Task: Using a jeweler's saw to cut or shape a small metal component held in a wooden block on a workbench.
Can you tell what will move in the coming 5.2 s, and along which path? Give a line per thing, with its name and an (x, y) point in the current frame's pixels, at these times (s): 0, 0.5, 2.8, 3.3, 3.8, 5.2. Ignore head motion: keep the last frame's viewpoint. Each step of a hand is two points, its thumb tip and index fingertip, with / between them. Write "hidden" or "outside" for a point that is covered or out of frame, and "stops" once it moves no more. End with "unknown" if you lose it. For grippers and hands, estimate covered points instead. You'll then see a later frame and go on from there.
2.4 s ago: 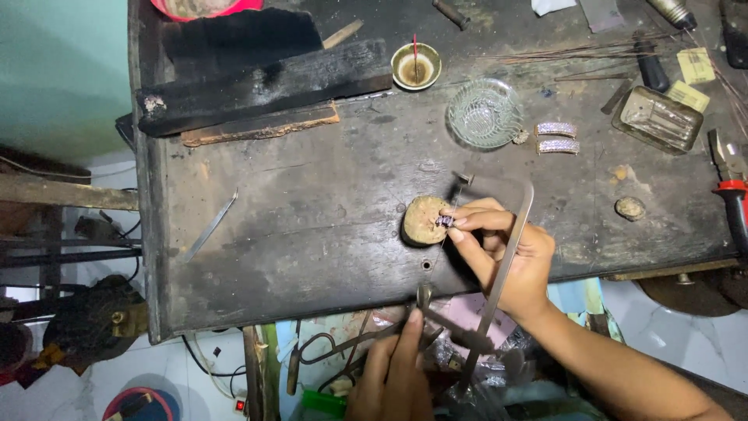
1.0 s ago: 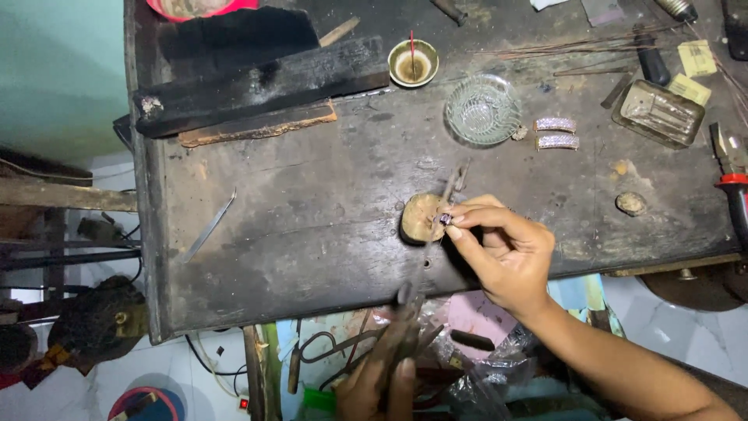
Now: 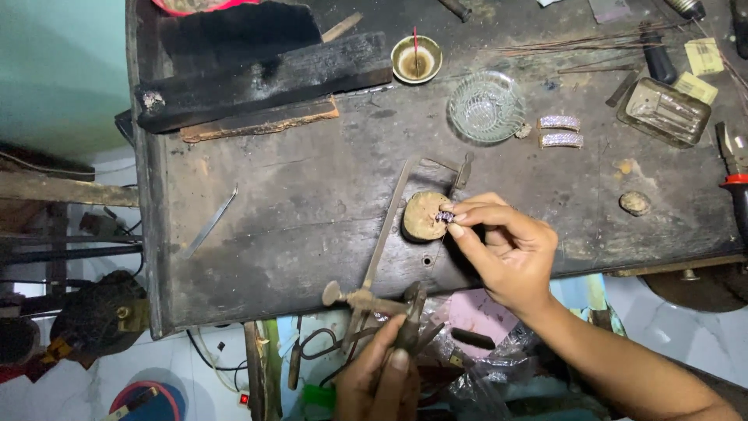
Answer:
jeweler's saw: (372, 267) (370, 267) hidden hidden (407, 299) (471, 270)
small ornate metal jewelry piece: (445, 216) (445, 217) (517, 254) (508, 239) (455, 216) (447, 221)
right hand: (453, 227)/(459, 223) (455, 227)/(458, 225) (494, 269)/(566, 277) (495, 253)/(534, 239) (467, 217)/(471, 212) (460, 347)/(467, 337)

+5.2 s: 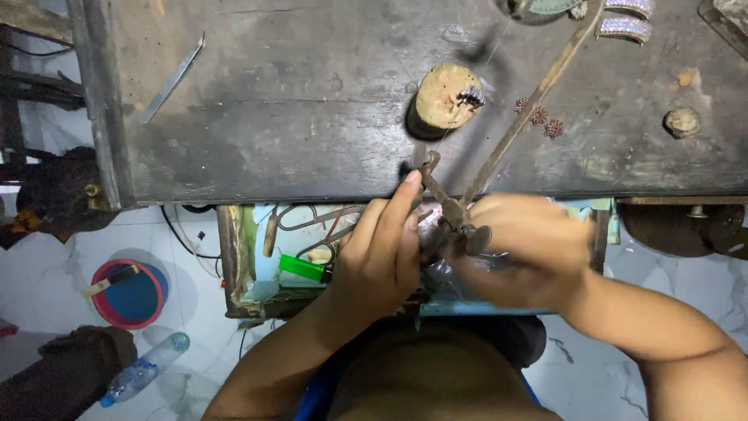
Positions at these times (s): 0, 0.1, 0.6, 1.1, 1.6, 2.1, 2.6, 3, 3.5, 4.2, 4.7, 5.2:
jeweler's saw: (491, 166) (494, 166) (491, 167) (494, 165) (491, 167) (486, 166) (487, 166) (492, 172) (496, 170) (520, 158) (531, 154) (534, 156)
left hand: (413, 224)/(417, 182) (411, 219)/(420, 175) (410, 224)/(415, 180) (409, 223)/(416, 180) (409, 224)/(416, 181) (409, 228)/(415, 181) (413, 227)/(419, 181) (416, 227)/(423, 183) (417, 229)/(423, 184) (425, 232)/(435, 191) (429, 225)/(430, 243) (428, 224)/(441, 179)
right hand: (459, 251)/(468, 242) (432, 299)/(427, 290) (410, 339)/(408, 335) (413, 340)/(403, 337) (418, 344)/(410, 340) (465, 230)/(470, 232) (488, 110)/(492, 103) (482, 109)/(488, 101) stops

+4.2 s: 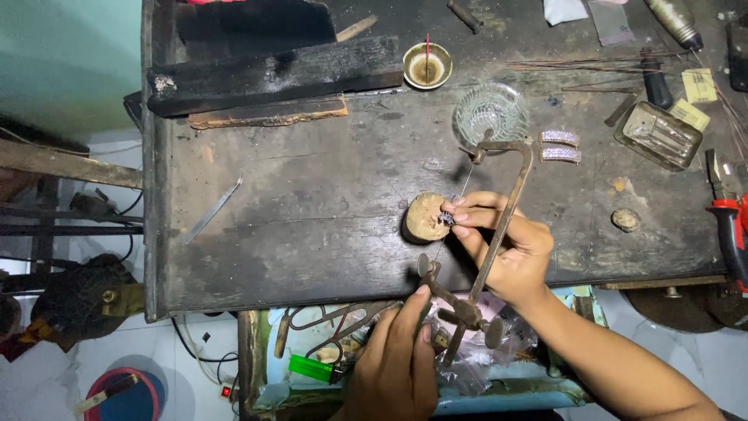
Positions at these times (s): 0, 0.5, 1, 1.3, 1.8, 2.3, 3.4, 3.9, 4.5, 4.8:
jeweler's saw: (487, 264) (493, 263) (496, 263) (493, 268) (488, 291) (483, 308) (486, 310) (487, 308) (492, 290) (489, 293)
left hand: (419, 329)/(424, 294) (421, 325)/(424, 339) (421, 322)/(427, 284) (419, 324)/(422, 327) (411, 339)/(418, 307) (408, 351)/(416, 322) (415, 353)/(421, 317) (407, 347)/(424, 313) (411, 342)/(420, 311) (415, 341)/(418, 312)

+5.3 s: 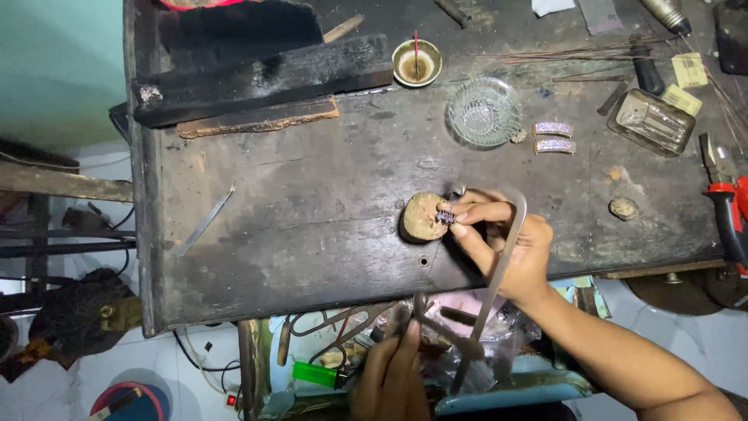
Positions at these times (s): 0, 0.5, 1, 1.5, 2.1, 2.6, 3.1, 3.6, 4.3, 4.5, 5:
jeweler's saw: (487, 304) (488, 293) (488, 302) (483, 298) (436, 302) (378, 267) (391, 251) (372, 271) (390, 251) (377, 267) (370, 270)
left hand: (414, 352)/(421, 326) (414, 352)/(422, 322) (408, 361)/(421, 327) (413, 353)/(417, 322) (408, 362)/(407, 326) (406, 352)/(410, 317) (412, 342)/(414, 306) (404, 353)/(410, 318) (408, 341)/(408, 306) (404, 346)/(405, 313) (402, 347)/(405, 315)

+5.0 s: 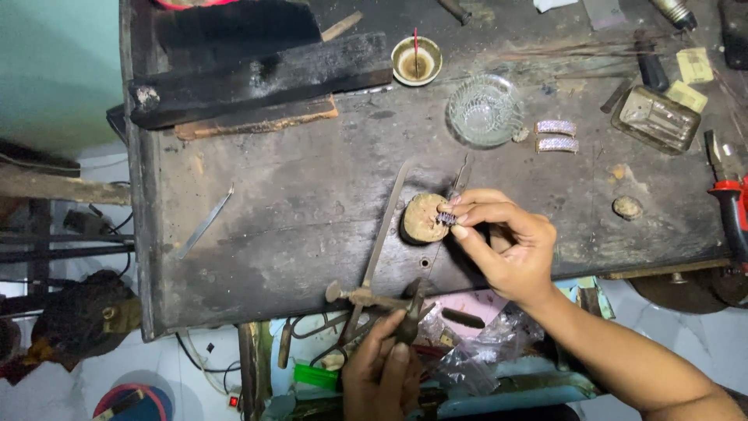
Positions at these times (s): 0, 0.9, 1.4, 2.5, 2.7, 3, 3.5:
jeweler's saw: (370, 267) (368, 271) (368, 276) (329, 297) (349, 286) (361, 277) (362, 278)
small ornate metal jewelry piece: (446, 219) (447, 217) (448, 217) (450, 215) (481, 212) (508, 242) (520, 261)
left hand: (403, 344)/(406, 311) (403, 352)/(407, 319) (401, 356)/(405, 323) (371, 362)/(369, 338) (379, 354)/(376, 325) (387, 343)/(381, 316) (389, 340)/(382, 316)
right hand: (456, 225)/(462, 222) (457, 224)/(462, 220) (456, 226)/(465, 223) (460, 222)/(468, 216) (486, 226)/(508, 217) (510, 258)/(544, 244) (513, 279)/(563, 262)

